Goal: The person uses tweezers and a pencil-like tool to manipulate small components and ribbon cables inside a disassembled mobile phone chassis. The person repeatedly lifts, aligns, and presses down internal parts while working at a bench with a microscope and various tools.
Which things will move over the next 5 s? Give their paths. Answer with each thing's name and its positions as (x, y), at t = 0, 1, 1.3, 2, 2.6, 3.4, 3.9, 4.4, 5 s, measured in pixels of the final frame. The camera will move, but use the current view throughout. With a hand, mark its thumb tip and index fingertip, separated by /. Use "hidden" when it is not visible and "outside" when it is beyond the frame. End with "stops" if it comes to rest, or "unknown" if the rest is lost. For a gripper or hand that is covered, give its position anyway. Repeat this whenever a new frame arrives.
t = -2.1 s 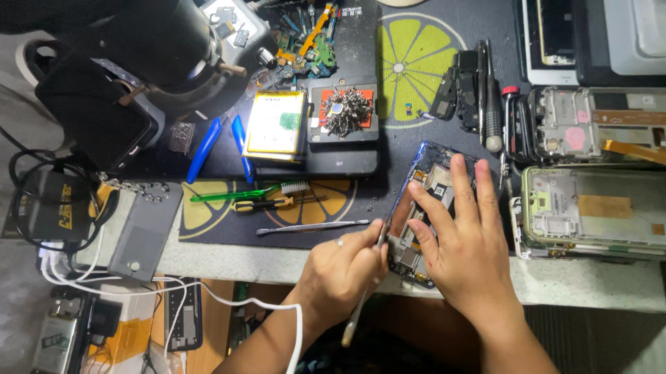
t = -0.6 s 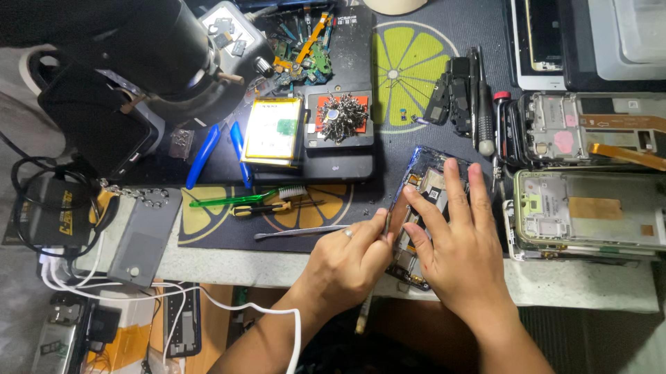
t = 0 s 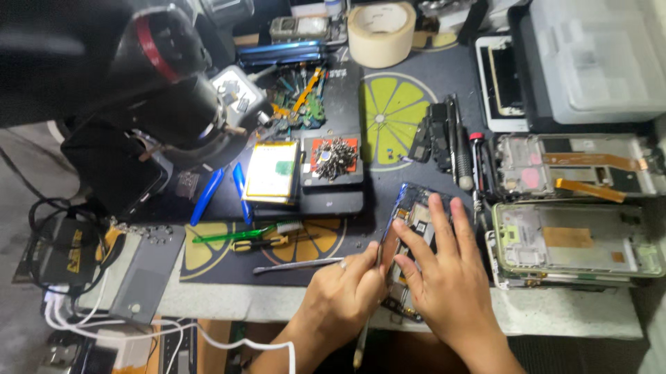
craft knife with gold and silver handle: (369, 306) (370, 300) (369, 297) (364, 299) (365, 299) (367, 298) (369, 292) (373, 284) (368, 289)
left hand: (383, 277)/(373, 276) (384, 272)/(368, 275) (379, 276)/(370, 269) (378, 280)/(371, 272) (375, 287)/(367, 278) (380, 283)/(373, 272) (382, 278)/(376, 268) (383, 267)/(384, 254) (383, 276)/(377, 265)

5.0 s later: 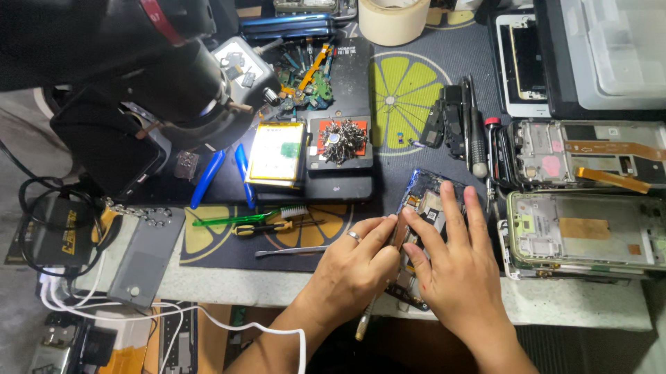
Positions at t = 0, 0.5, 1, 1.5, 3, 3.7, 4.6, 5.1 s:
craft knife with gold and silver handle: (379, 276) (380, 275) (382, 272) (367, 286) (379, 287) (382, 282) (382, 290) (380, 278)
left hand: (394, 264)/(388, 253) (395, 257)/(394, 240) (396, 254)/(395, 236) (389, 250)/(376, 256) (393, 260)/(384, 254) (393, 246)/(387, 245) (396, 266)/(387, 265) (389, 266)/(388, 246)

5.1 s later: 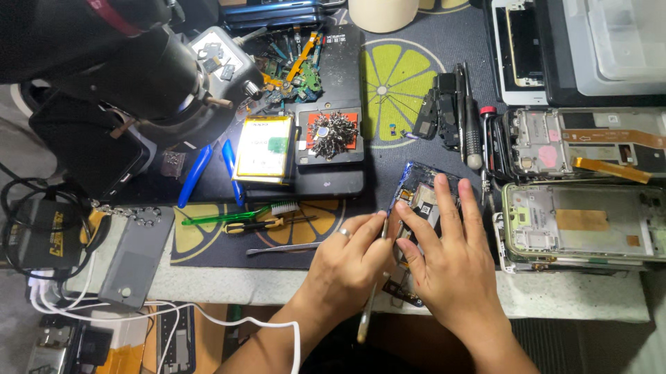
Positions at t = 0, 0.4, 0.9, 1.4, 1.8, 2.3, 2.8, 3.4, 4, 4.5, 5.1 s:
craft knife with gold and silver handle: (375, 277) (372, 275) (367, 276) (352, 274) (364, 281) (369, 278) (371, 277) (363, 267) (358, 267) (378, 266) (363, 268)
left hand: (384, 265)/(382, 244) (387, 258)/(381, 250) (386, 253)/(385, 233) (382, 250)/(375, 242) (381, 265)/(376, 258) (386, 259)/(381, 251) (390, 255)/(388, 236) (384, 235)/(376, 235) (382, 236)/(375, 234) (394, 241)/(385, 234) (391, 226)/(380, 225)

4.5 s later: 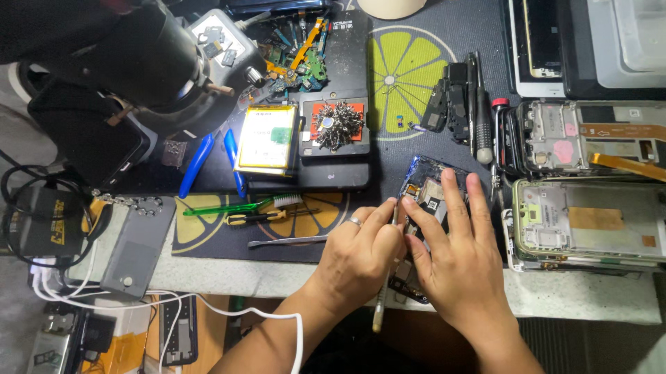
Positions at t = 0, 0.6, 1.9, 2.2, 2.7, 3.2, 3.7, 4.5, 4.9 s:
craft knife with gold and silver handle: (387, 265) (373, 259) (310, 229) (300, 223) stops
thin silver metal pry tool: (302, 240) (302, 240) (302, 240) (309, 256) (339, 272) (362, 285) (353, 284) (336, 283) (349, 291)
blue opened phone chassis: (428, 231) (423, 232) (424, 235) (424, 237) (425, 235) (426, 231) (424, 233) (413, 235) (420, 226)
left hand: (400, 236)/(391, 230) (397, 221)/(387, 220) (304, 255)/(316, 234) (320, 254)/(319, 245) (374, 261)/(361, 246) (374, 270)/(382, 255) (373, 271)/(380, 254) (379, 272)/(369, 253) (367, 263)/(375, 242)
right hand: (410, 235)/(409, 199) (410, 237)/(409, 201) (413, 239)/(403, 207) (412, 245)/(404, 207) (411, 216)/(402, 200) (408, 207)/(404, 202) (415, 202)/(407, 193) (421, 188)/(414, 169) (423, 197)/(421, 174)

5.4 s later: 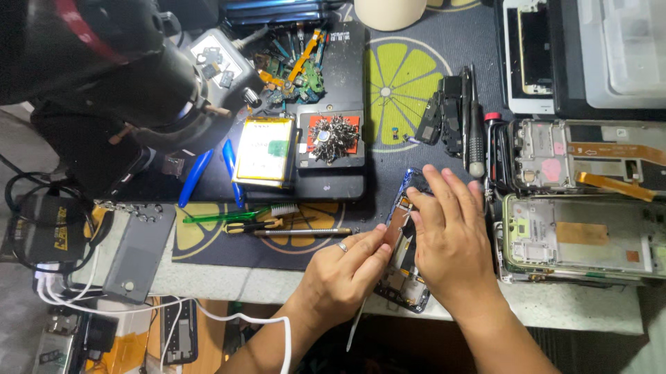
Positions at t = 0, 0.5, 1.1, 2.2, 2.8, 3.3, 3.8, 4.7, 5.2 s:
thin silver metal pry tool: (366, 292) (369, 286) (366, 281) (368, 281) (335, 248) (364, 272) (367, 266) (366, 267) (356, 276)
left hand: (379, 264)/(384, 242) (382, 254)/(387, 241) (385, 244)/(383, 239) (382, 250)/(386, 234) (374, 226)/(369, 224) (386, 237)/(381, 234) (388, 229)/(383, 231) (390, 227)/(381, 229) (379, 247)/(380, 238)

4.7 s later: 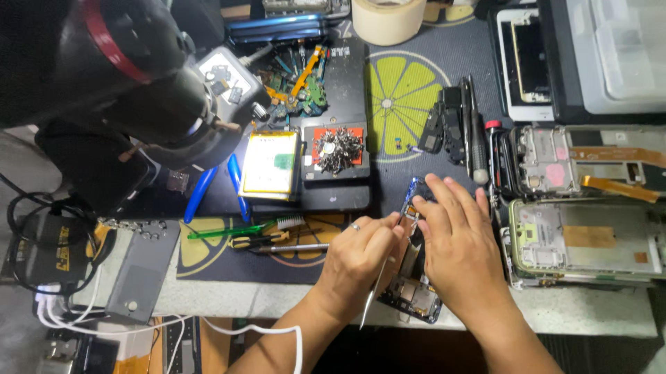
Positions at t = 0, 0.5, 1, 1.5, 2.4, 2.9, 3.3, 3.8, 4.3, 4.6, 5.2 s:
thin silver metal pry tool: (379, 274) (369, 284) (378, 286) (375, 290) (375, 282) (367, 278) (376, 279) (360, 263) (375, 284) (362, 266) (368, 271)
left hand: (400, 234)/(392, 236) (390, 254)/(391, 245) (394, 255)/(398, 240) (392, 261)/(396, 247) (396, 251)/(396, 239) (388, 250)/(389, 244) (394, 256)/(398, 240) (386, 242)/(384, 235) (391, 257)/(394, 244) (393, 238)/(388, 234) (390, 244)/(390, 234)

